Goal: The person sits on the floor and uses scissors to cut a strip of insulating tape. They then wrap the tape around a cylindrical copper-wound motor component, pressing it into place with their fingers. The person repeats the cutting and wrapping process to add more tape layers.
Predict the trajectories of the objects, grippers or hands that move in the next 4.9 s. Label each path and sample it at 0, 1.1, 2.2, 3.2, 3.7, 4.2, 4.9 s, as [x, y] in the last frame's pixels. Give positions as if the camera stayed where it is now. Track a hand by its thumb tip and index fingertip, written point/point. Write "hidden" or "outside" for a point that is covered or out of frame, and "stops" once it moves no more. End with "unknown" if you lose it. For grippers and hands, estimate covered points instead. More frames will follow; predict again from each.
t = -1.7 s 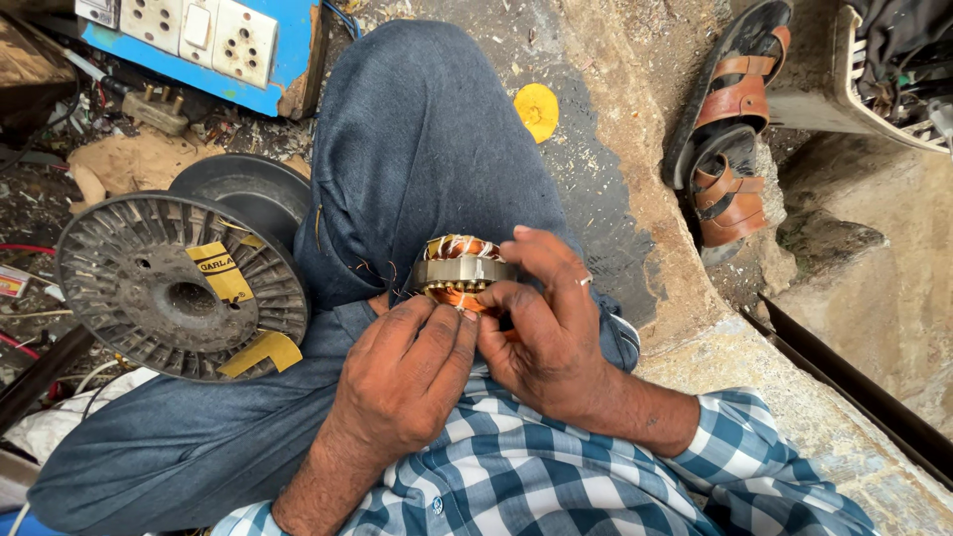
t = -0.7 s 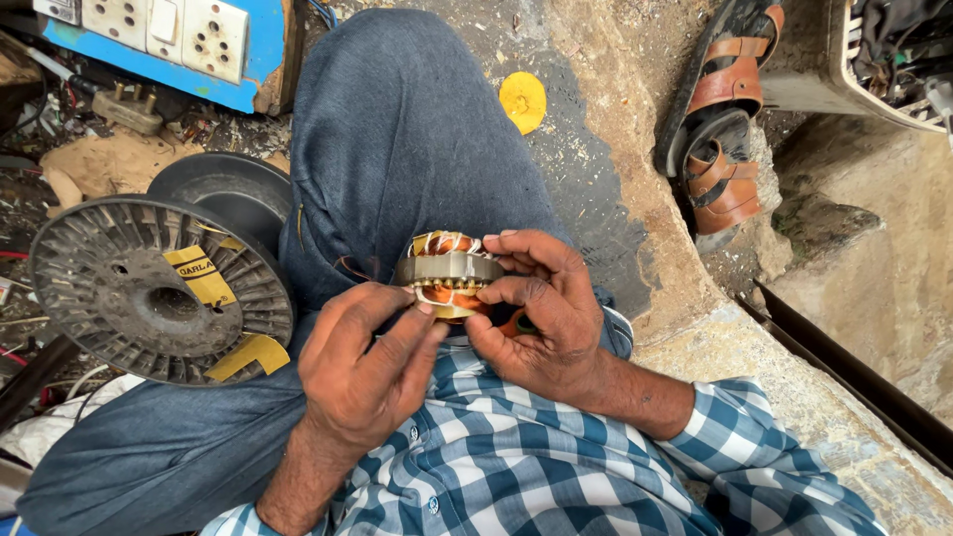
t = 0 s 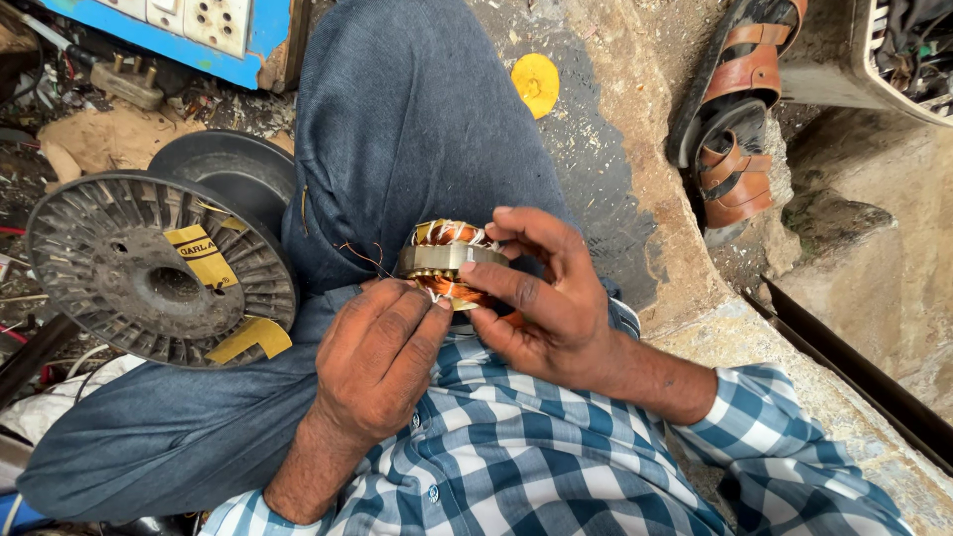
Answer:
copper-wound motor stator: [451, 264] [493, 293] [515, 288] [502, 263] [503, 255] [497, 241] [500, 222]
left hand: [430, 322]/[444, 303] [483, 368]/[484, 344] [515, 329]/[508, 322] [515, 312]/[509, 280] [492, 314]/[485, 293] [488, 290]/[482, 273] [505, 256]/[497, 250]
right hand: [469, 310]/[472, 274] [518, 344]/[531, 318] [519, 322]/[535, 305] [525, 291]/[538, 275] [529, 281]/[541, 264] [521, 269]/[529, 242] [524, 241]/[516, 211]

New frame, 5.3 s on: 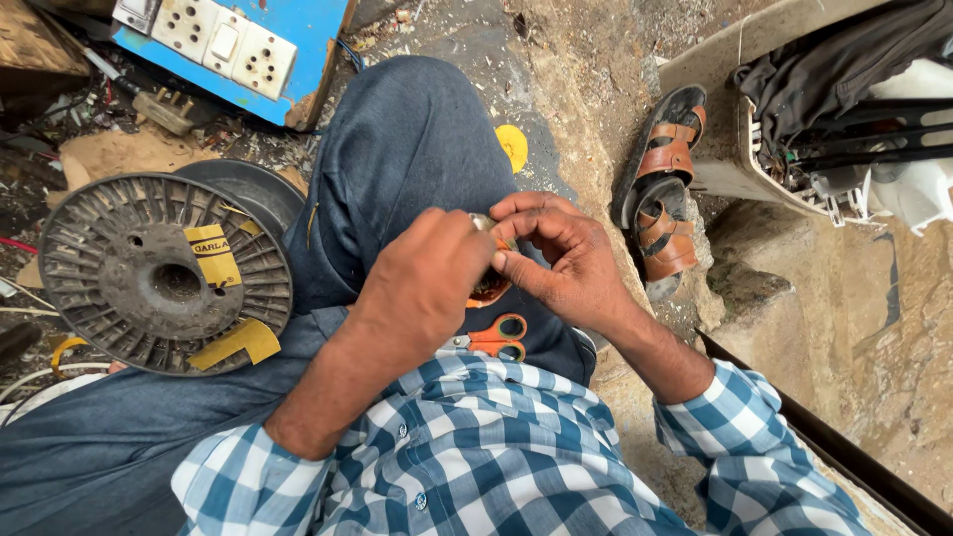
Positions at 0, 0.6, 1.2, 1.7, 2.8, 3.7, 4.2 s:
copper-wound motor stator: [482, 261] [482, 257] [485, 256] [485, 253] [483, 256] [477, 238] [484, 230]
left hand: [484, 271]/[484, 256] [467, 271]/[464, 263] [483, 263]/[474, 255] [475, 252]/[469, 222] [474, 251]/[468, 223] [476, 237]/[465, 199] [464, 215]/[461, 202]
right hand: [502, 265]/[497, 242] [502, 263]/[499, 242] [512, 256]/[509, 240] [498, 247]/[500, 226] [479, 234]/[494, 230] [473, 194]/[489, 198] [468, 192]/[480, 185]

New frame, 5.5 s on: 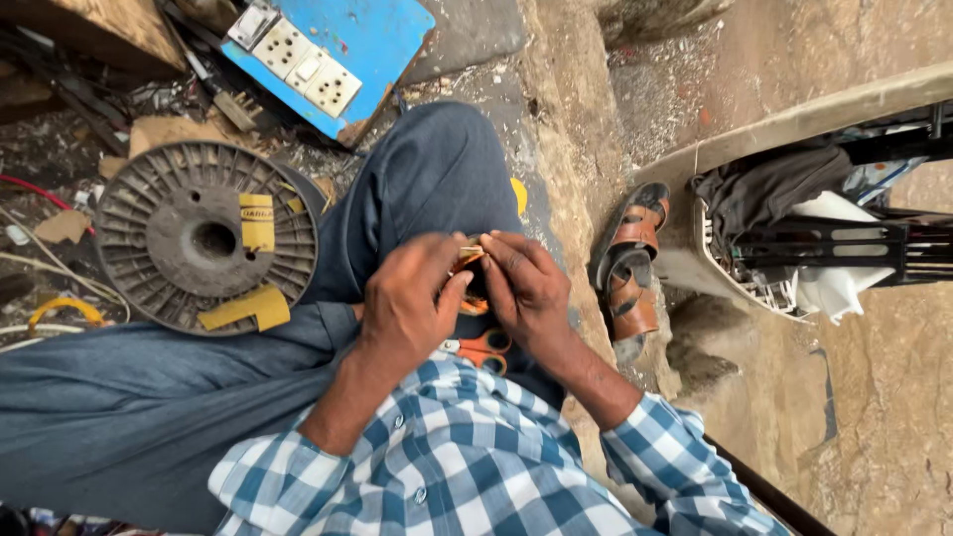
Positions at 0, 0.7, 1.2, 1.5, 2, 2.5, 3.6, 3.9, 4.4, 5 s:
copper-wound motor stator: [471, 275] [485, 276] [480, 281] [484, 252] [485, 255] [483, 259] [485, 249] [487, 251] stops
left hand: [464, 275]/[459, 237] [476, 269]/[477, 246] [473, 284]/[466, 245] [475, 248]/[477, 221] [470, 263]/[470, 228] [467, 268]/[467, 263] [470, 246]/[466, 241] [468, 251]/[463, 240] [389, 257]/[383, 224] [481, 251]/[488, 226]
right hand: [488, 261]/[487, 239] [494, 254]/[496, 252] [497, 276]/[480, 236] [493, 255]/[500, 214] [496, 255]/[497, 230] [492, 261]/[491, 232] [491, 230]/[495, 223] [497, 229]/[510, 231] [560, 240]/[557, 228] [514, 262]/[518, 258]

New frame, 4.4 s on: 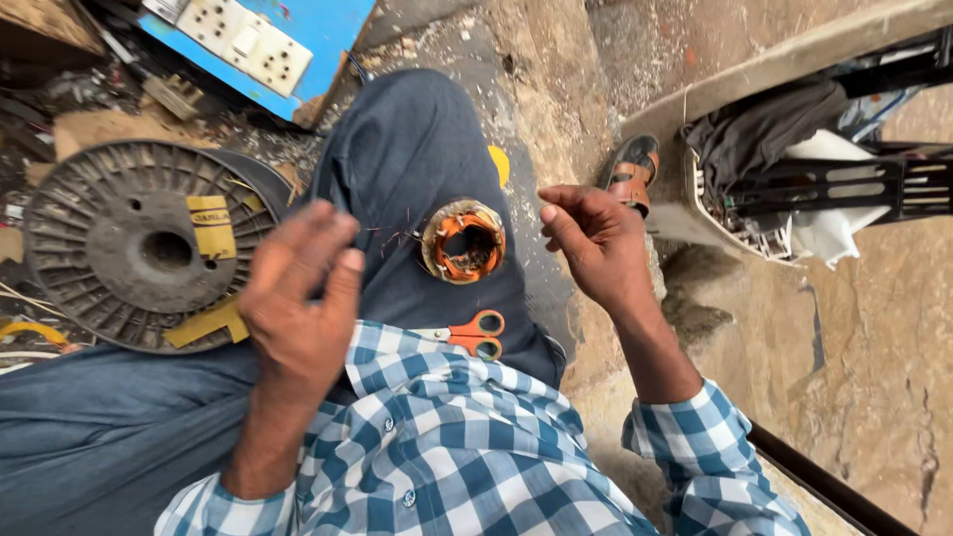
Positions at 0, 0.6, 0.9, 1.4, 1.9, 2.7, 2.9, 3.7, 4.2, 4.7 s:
copper-wound motor stator: [463, 243] [465, 240] [461, 226] [437, 223] [434, 222] [435, 223] [439, 223] [443, 224] [458, 206] [458, 208]
left hand: [358, 249]/[346, 215] [458, 232]/[463, 205] [446, 209]/[446, 196] [420, 232]/[410, 191] [384, 200]/[398, 181] [383, 175]/[397, 167] [357, 161]/[369, 133] [375, 295]/[356, 257] [439, 195]/[445, 170] [456, 191]/[456, 173]
right hand: [543, 212]/[539, 198] [495, 239]/[499, 234] [490, 221]/[497, 215] [456, 222]/[465, 190] [462, 214]/[468, 175] [428, 200]/[425, 177] [407, 194]/[409, 188] [467, 228]/[466, 175] [485, 224]/[496, 190] [471, 184]/[473, 170]

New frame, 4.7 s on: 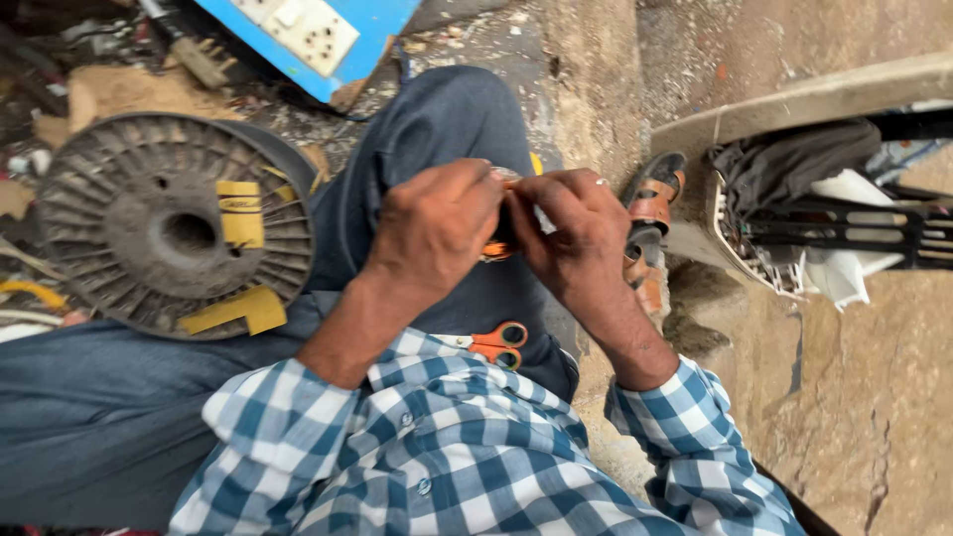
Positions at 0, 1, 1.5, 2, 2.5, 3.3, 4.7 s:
orange-handled scissors: [490, 344] [487, 346] [452, 359] [411, 353] [414, 336] [400, 327] [410, 334]
yellow insulating tape strip: [237, 310] [237, 310] [238, 318] [343, 277] [350, 291] stops
left hand: [497, 200]/[499, 182] [224, 298]/[211, 277] [246, 320]/[230, 302] [334, 299]/[335, 277] [348, 300]/[344, 279] [349, 296]/[343, 278] [364, 272]/[352, 250]
right hand: [515, 195]/[520, 181] [501, 357]/[476, 324] [479, 387]/[437, 326] [431, 393]/[388, 329] [432, 371]/[395, 312] [418, 362]/[387, 305] [425, 369]/[396, 309]

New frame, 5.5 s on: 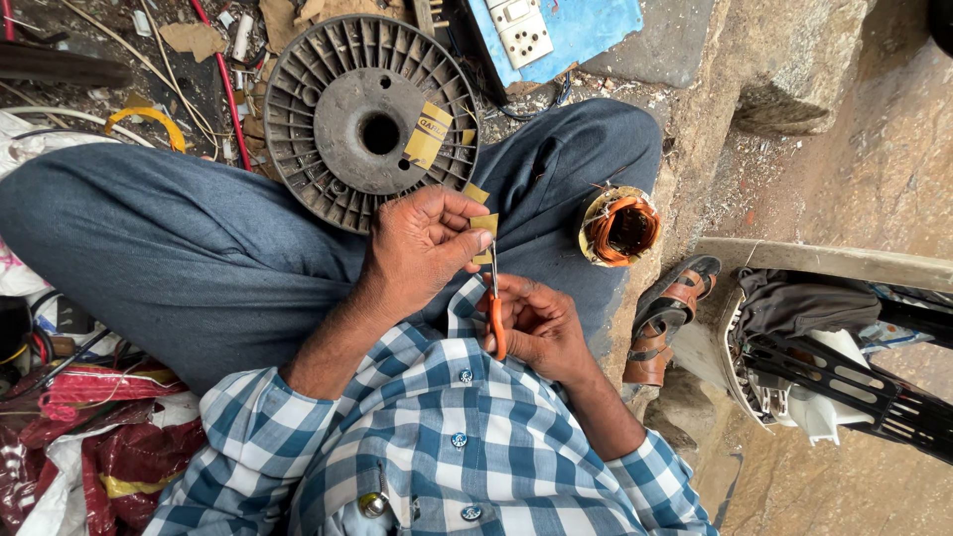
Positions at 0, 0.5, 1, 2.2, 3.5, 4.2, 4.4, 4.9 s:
copper-wound motor stator: [619, 226] [619, 226] [619, 226] [619, 226] [619, 226] [571, 246] stops
orange-handled scissors: [496, 305] [500, 305] [498, 304] [511, 319] [574, 345] stops
yellow insulating tape strip: [482, 238] [482, 232] [484, 237] [493, 291] [599, 268] [612, 258] [637, 261] [647, 268]
left hand: [485, 236]/[482, 216] [485, 226]/[480, 203] [486, 231]/[481, 215] [496, 288]/[496, 272] [582, 266]/[595, 243] [579, 220]/[601, 206] [579, 233]/[607, 209] [592, 293]/[581, 264]
right hand: [490, 340]/[488, 279] [494, 344]/[490, 275] [493, 338]/[491, 276] [506, 354]/[507, 297] [621, 282]/[626, 272] [629, 275]/[619, 265] [649, 282]/[637, 275] [653, 294]/[654, 279]

